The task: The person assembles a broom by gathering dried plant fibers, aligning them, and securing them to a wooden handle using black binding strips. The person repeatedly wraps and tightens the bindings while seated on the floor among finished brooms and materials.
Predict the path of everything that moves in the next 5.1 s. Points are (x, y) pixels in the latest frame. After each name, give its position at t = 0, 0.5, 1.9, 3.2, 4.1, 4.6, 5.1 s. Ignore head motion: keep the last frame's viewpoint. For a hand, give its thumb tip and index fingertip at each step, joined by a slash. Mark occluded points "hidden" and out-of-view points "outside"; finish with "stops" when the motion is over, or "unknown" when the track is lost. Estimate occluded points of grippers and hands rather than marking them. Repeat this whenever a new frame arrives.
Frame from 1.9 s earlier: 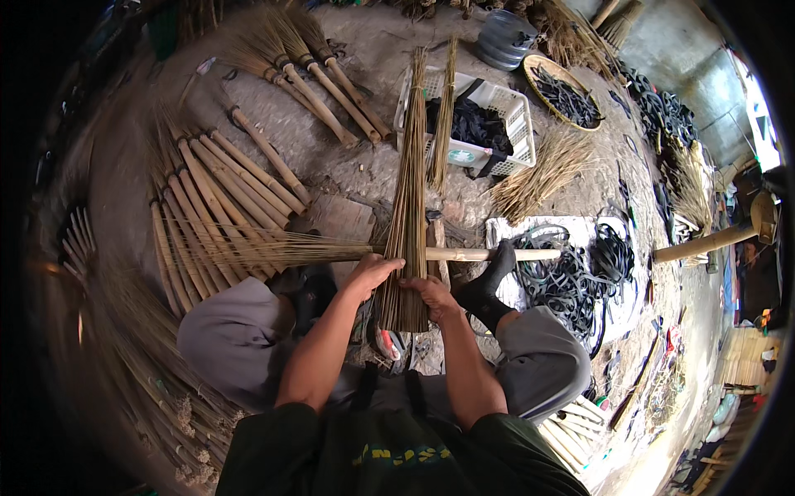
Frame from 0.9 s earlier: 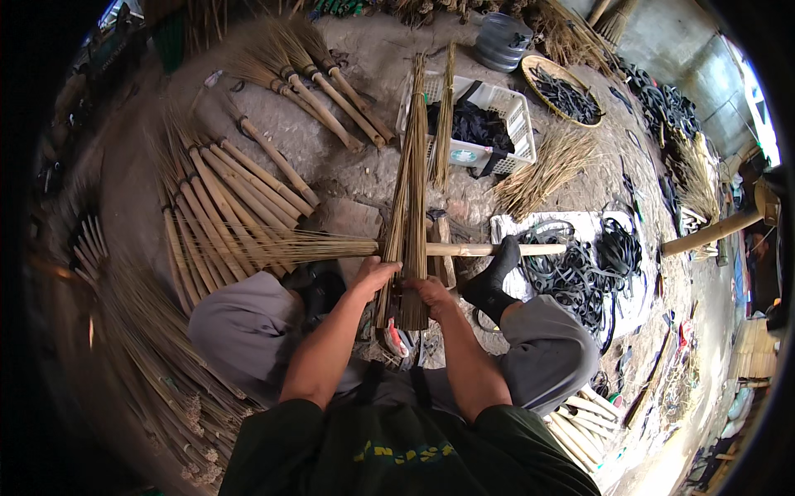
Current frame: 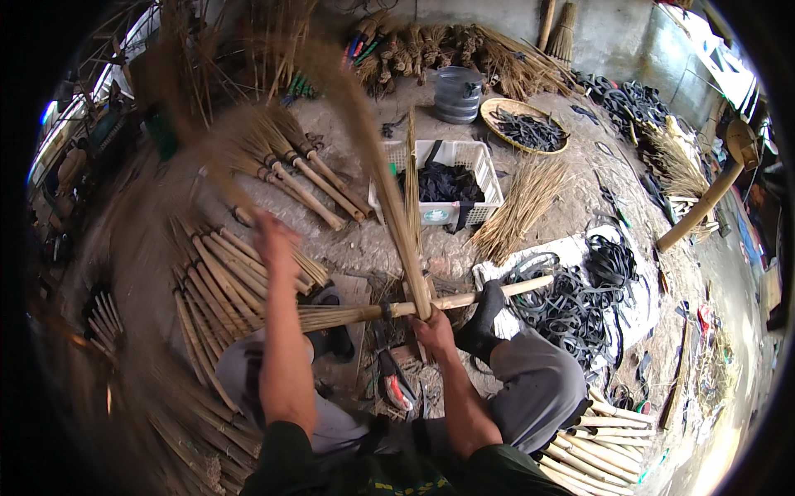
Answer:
large bundle of dried fibers: (383, 180) (487, 176) (257, 184) (317, 301) (269, 323) stops
thin bundle of dried fibers: (214, 161) (388, 174) (426, 188) stops
left hand: (258, 210)/(275, 222) (400, 202)/(392, 213) (321, 217)/(323, 227) (330, 326)/(324, 308) (357, 321)/(341, 305) (359, 331)/(348, 316) (355, 322)/(350, 313)
right hand: (412, 317)/(418, 313) (448, 275)/(449, 280) (347, 293)/(357, 274) (343, 266)/(336, 235) (411, 302)/(410, 290) (428, 300)/(426, 291) (378, 314)/(372, 283)

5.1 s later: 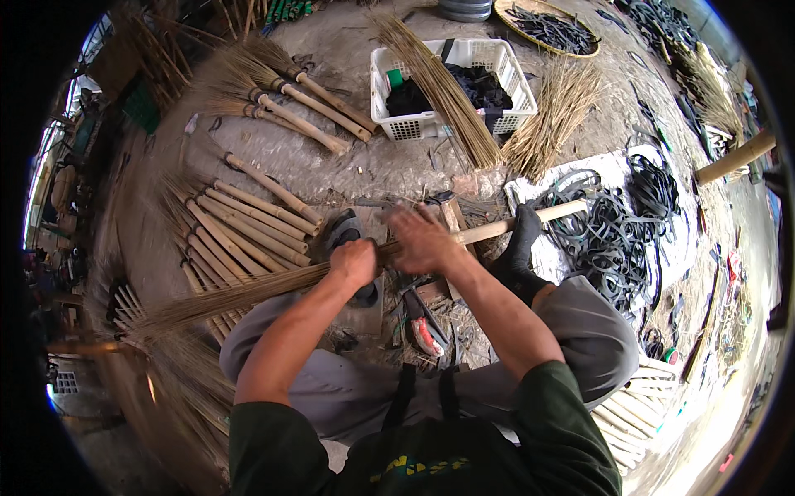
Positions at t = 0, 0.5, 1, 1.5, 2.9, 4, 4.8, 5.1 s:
wooden broom handle with thin bristles: (467, 237) (450, 242) (449, 244) (448, 246) (459, 240) stops
large bundle of dried fibers: (280, 284) (274, 294) (280, 289) (282, 291) (354, 269) (352, 270) (308, 293) (303, 296)
left hand: (373, 265)/(365, 255) (376, 281)/(371, 258) (370, 273)/(369, 251) (375, 283)/(366, 261) (366, 284)/(358, 260) stops
right hand: (398, 255)/(387, 219) (398, 278)/(388, 248) (386, 250)/(398, 249) (384, 251)/(395, 255) (375, 264)/(378, 261) (373, 262)/(379, 258) (379, 264)/(384, 258) (381, 262)/(384, 259)

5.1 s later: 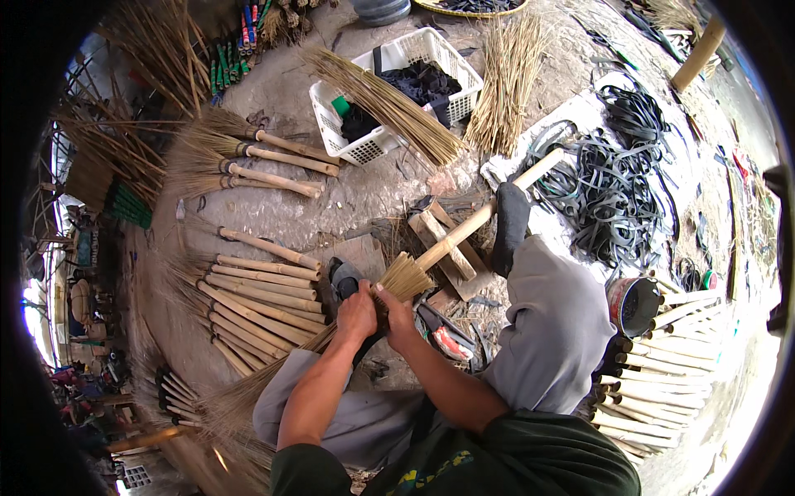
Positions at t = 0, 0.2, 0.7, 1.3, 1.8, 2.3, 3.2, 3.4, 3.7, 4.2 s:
wooden broom handle with thin bristles: (450, 241) (449, 236) (411, 153) (381, 141) (399, 138) (432, 134) (449, 105) (423, 96) (427, 87) (468, 164)
large bundle of dried fibers: (319, 341) (316, 341) (330, 301) (324, 307) (327, 313) (349, 281) (326, 317) (367, 223) (286, 307) (274, 291)
left hand: (374, 310)/(364, 285) (373, 307)/(362, 275) (360, 330)/(322, 264) (356, 328)/(319, 275) (359, 334)/(314, 272) (368, 309)/(316, 245) (423, 248)/(333, 185) (398, 235)/(326, 188) (380, 246)/(358, 212) (377, 254)/(360, 232)
right hand: (380, 288)/(384, 283) (374, 283)/(380, 276) (324, 342)/(322, 288) (319, 355)/(322, 266) (327, 369)/(311, 295) (322, 313)/(325, 271) (352, 268)/(357, 243) (331, 270)/(340, 243) (320, 281)/(328, 250) (332, 288)/(339, 266)

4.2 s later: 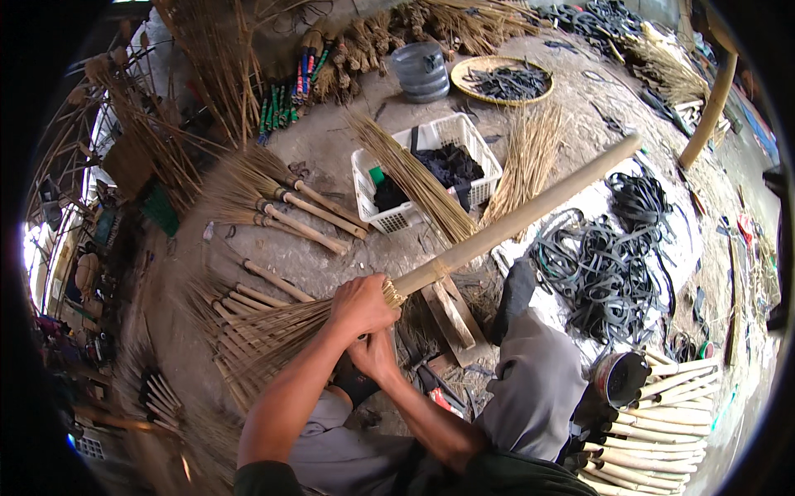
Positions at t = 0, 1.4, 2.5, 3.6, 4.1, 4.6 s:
wooden broom handle with thin bristles: (478, 244) (469, 301) (415, 280) (416, 251) (419, 276) (396, 227)
large bundle of dried fibers: (296, 324) (322, 351) (255, 379) (261, 377) (259, 378) (268, 374)
left hand: (391, 311)/(380, 290) (405, 336)/(403, 316) (349, 355)/(297, 303) (336, 351)/(305, 299) (344, 347)/(303, 309) (349, 336)/(319, 296)
right hand: (346, 333)/(356, 316) (411, 331)/(402, 328) (312, 378)/(309, 332) (316, 362)/(333, 322) (313, 366)/(317, 322) (323, 342)/(330, 310)

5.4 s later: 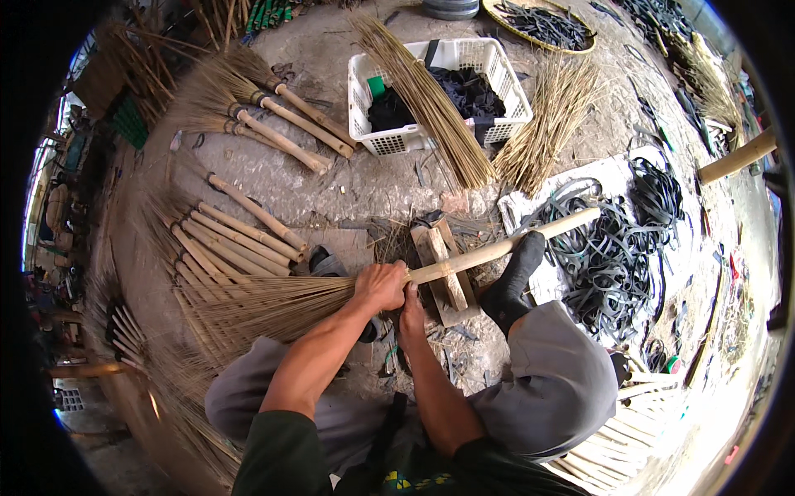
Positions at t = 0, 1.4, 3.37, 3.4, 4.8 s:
wooden broom handle with thin bristles: (472, 258) (473, 255) (480, 238) (480, 238) (468, 256)
large bundle of dried fibers: (296, 301) (292, 302) (302, 280) (302, 281) (283, 304)
right hand: (414, 283)/(396, 277) (406, 277)/(392, 279) (491, 493)/outside (495, 493)/outside (411, 312)/(412, 304)

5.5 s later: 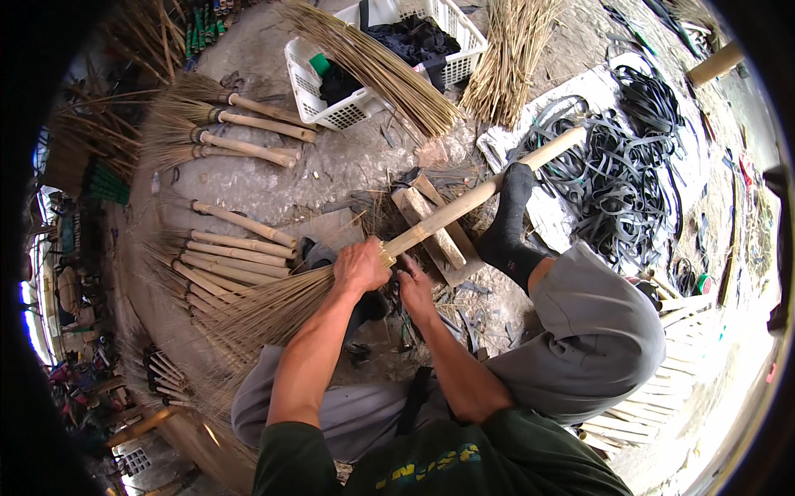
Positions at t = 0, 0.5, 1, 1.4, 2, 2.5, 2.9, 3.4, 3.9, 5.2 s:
large bundle of dried fibers: (281, 303) (280, 304) (288, 304) (289, 304) (287, 308) (287, 310) (288, 310) (293, 309) (300, 313) (279, 306)
black rubber binding strip: (397, 270) (404, 280) (413, 277) (414, 294) (409, 279) (395, 267) (398, 273) (406, 280) (371, 239) (397, 258)
left hand: (381, 267)/(372, 254) (381, 268)/(373, 254) (382, 265)/(375, 252) (380, 266)/(375, 252) (384, 266)/(374, 252) (384, 267)/(369, 237) (384, 267)/(366, 233) (382, 263)/(372, 248) (387, 262)/(379, 252) (385, 274)/(376, 257)
right hand: (398, 273)/(399, 251) (409, 289)/(408, 278) (421, 279)/(412, 279) (437, 290)/(433, 294) (416, 288)/(409, 290) (390, 263)/(383, 258) (397, 268)/(389, 260) (406, 282)/(402, 289) (359, 215)/(355, 221) (403, 268)/(403, 278)

